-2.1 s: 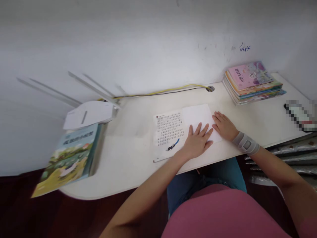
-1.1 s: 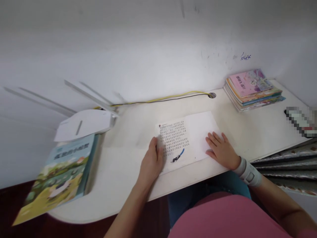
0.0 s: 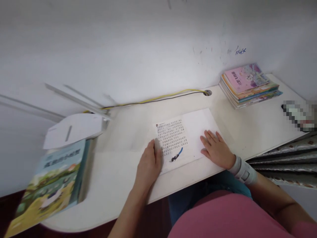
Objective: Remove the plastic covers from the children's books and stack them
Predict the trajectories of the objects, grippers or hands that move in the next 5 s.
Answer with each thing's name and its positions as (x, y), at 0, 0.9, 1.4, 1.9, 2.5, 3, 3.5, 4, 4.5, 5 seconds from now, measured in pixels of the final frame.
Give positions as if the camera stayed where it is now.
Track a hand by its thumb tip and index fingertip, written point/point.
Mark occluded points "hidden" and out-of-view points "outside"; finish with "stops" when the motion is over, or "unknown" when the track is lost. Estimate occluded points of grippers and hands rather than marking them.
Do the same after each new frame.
green children's book: (186, 138) (188, 136) (190, 136) (191, 136) (194, 135) (195, 136) (195, 135) (196, 134) (200, 133) (197, 135)
clear plastic book cover: (186, 138) (189, 136) (190, 136) (191, 136) (192, 135) (193, 136) (192, 136) (193, 135) (196, 134) (192, 138)
left hand: (160, 150)/(155, 141) (161, 150)/(158, 141) (160, 151)/(158, 141) (159, 151)/(159, 141) (160, 151)/(159, 142) (160, 152)/(160, 142) (157, 147)/(146, 140) (165, 152)/(168, 150) (162, 154)/(169, 149) (157, 159)/(163, 153)
right hand: (202, 150)/(200, 137) (200, 149)/(198, 137) (202, 149)/(201, 137) (200, 149)/(201, 135) (196, 153)/(196, 137) (200, 152)/(198, 137) (200, 151)/(199, 137) (199, 154)/(198, 141) (184, 163)/(183, 151) (219, 142)/(219, 145)

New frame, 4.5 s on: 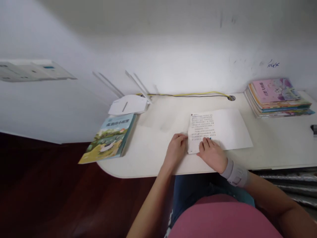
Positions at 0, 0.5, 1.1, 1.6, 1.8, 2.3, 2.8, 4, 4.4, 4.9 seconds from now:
green children's book: (218, 131) (216, 130) (232, 130) (228, 128) (228, 130) (227, 131) (224, 132) (224, 134) stops
clear plastic book cover: (214, 131) (211, 132) (208, 133) (205, 132) (203, 132) (202, 131) (198, 132) stops
left hand: (183, 140)/(189, 138) (178, 142)/(183, 139) (201, 145)/(205, 136) (217, 149)/(216, 139) (216, 148)/(217, 141) (200, 133)/(197, 122) (202, 135)/(198, 124) (199, 121)/(196, 113) stops
right hand: (199, 152)/(200, 143) (235, 141)/(234, 145) (244, 140)/(239, 142) (236, 130)/(234, 116) (212, 132)/(207, 118) (207, 131)/(204, 124) (205, 127)/(202, 117) (209, 120)/(210, 116) (209, 121)/(211, 118) (207, 122)/(205, 118)

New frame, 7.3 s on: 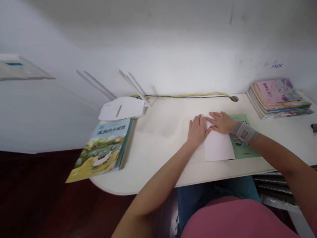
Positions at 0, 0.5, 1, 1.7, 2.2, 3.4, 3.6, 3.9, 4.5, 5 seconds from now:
green children's book: (232, 138) (231, 136) (231, 135) (228, 135) (227, 135) (222, 138) (221, 137) (228, 138) (230, 137) (231, 141)
clear plastic book cover: (204, 140) (203, 140) (203, 140) (206, 138) (206, 137) (206, 141) (207, 141) (214, 140) (217, 139) (232, 138)
left hand: (211, 128)/(204, 118) (212, 131)/(198, 113) (210, 134)/(199, 116) (203, 122)/(194, 114) (195, 129)/(189, 120) (191, 137)/(183, 126) (189, 138)/(181, 127) (191, 146)/(185, 134) (192, 147)/(190, 136) (230, 147)/(216, 123)
right hand: (210, 127)/(206, 118) (207, 130)/(202, 118) (206, 131)/(201, 118) (221, 148)/(221, 126) (217, 147)/(218, 126) (209, 142)/(210, 124) (207, 144)/(209, 125) (216, 142)/(217, 125) (217, 146)/(218, 135) (244, 156)/(237, 154)

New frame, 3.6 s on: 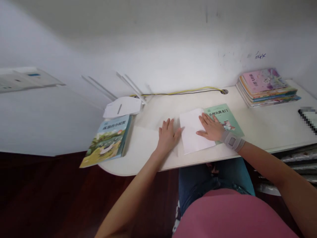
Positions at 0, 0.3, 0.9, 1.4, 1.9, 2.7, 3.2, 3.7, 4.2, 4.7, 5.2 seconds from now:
green children's book: (210, 127) (216, 127) (219, 126) (215, 128) (216, 125) (214, 127) (214, 124) (214, 123) (215, 125) (214, 124) (213, 122)
clear plastic book cover: (197, 131) (203, 130) (206, 129) (216, 125) (216, 123) (214, 123) (214, 122) (214, 123) (215, 125) (214, 124) (213, 122)
left hand: (180, 129)/(173, 120) (182, 136)/(176, 126) (181, 135)/(180, 127) (212, 131)/(199, 111) (201, 115)/(188, 105) (198, 111)/(198, 103) (208, 114)/(207, 111) (211, 119)/(209, 112) (199, 118)/(194, 113) (193, 114)/(188, 105) (195, 113)/(194, 113)
right hand: (196, 133)/(199, 117) (204, 131)/(207, 116) (205, 135)/(207, 125) (229, 141)/(223, 141) (233, 124)/(235, 115) (229, 112)/(223, 107) (223, 109)/(220, 103) (211, 121)/(209, 113) (221, 114)/(220, 111) (222, 112)/(221, 110) (230, 108)/(226, 106)

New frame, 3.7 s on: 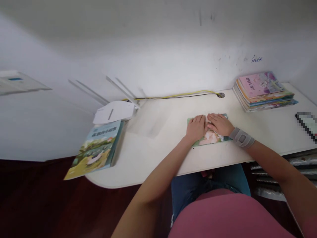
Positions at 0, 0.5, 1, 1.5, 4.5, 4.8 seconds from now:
green children's book: (210, 130) (211, 131) (210, 131) (209, 129) hidden (262, 83)
clear plastic book cover: (210, 130) (211, 131) (210, 131) (209, 129) hidden (262, 83)
left hand: (207, 125)/(206, 117) (195, 124)/(190, 118) (189, 120)/(183, 111) (190, 120)/(189, 119) unknown
right hand: (207, 127)/(205, 118) (218, 120)/(216, 116) (219, 118)/(218, 115) (226, 114)/(223, 111) (227, 110)/(224, 112) (228, 109)/(225, 111)

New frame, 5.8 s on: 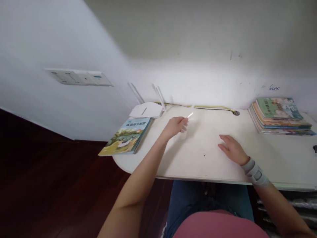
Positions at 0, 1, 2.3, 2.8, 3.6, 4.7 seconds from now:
clear plastic book cover: (182, 124) (214, 140) stops
light blue children's book: (127, 136) (127, 136) hidden (208, 138) (199, 142) (209, 140)
left hand: (188, 119)/(188, 125) (207, 156)/(207, 144) unknown
right hand: (219, 145)/(218, 136) (231, 160)/(226, 152) (242, 154)/(242, 146) (241, 154)/(242, 145) (210, 164)/(211, 151) (241, 155)/(238, 146)

